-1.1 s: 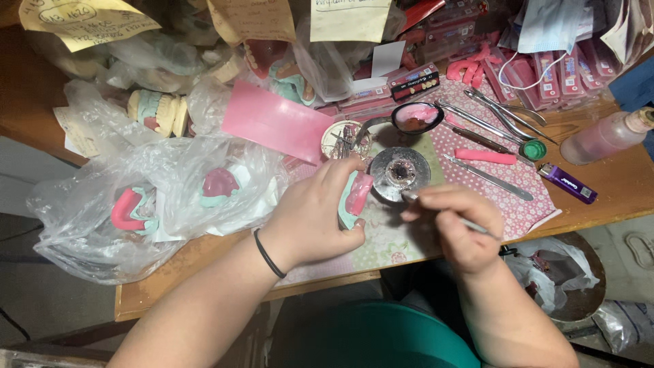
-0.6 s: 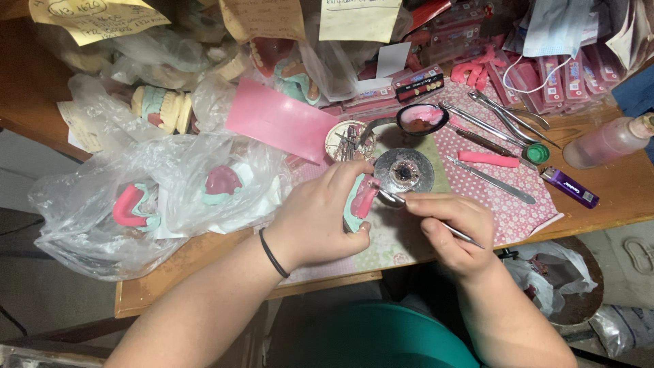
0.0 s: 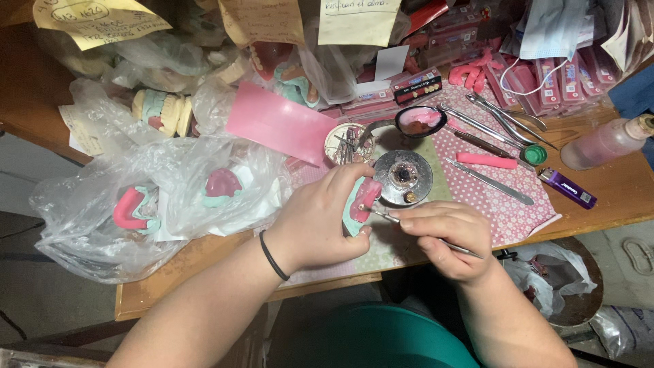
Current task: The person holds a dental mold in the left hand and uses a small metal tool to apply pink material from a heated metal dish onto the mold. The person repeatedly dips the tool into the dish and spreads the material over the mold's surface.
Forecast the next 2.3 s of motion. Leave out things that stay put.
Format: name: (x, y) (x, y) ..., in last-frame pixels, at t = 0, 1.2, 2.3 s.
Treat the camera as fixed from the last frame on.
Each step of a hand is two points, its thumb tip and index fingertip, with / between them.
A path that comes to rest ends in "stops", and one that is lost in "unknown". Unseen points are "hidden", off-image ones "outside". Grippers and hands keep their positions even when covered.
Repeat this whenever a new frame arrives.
small metal wax spatula: (424, 232) (488, 163) (424, 219)
right hand: (420, 241)/(399, 227) (476, 156)/(468, 146) (414, 225)/(406, 213)

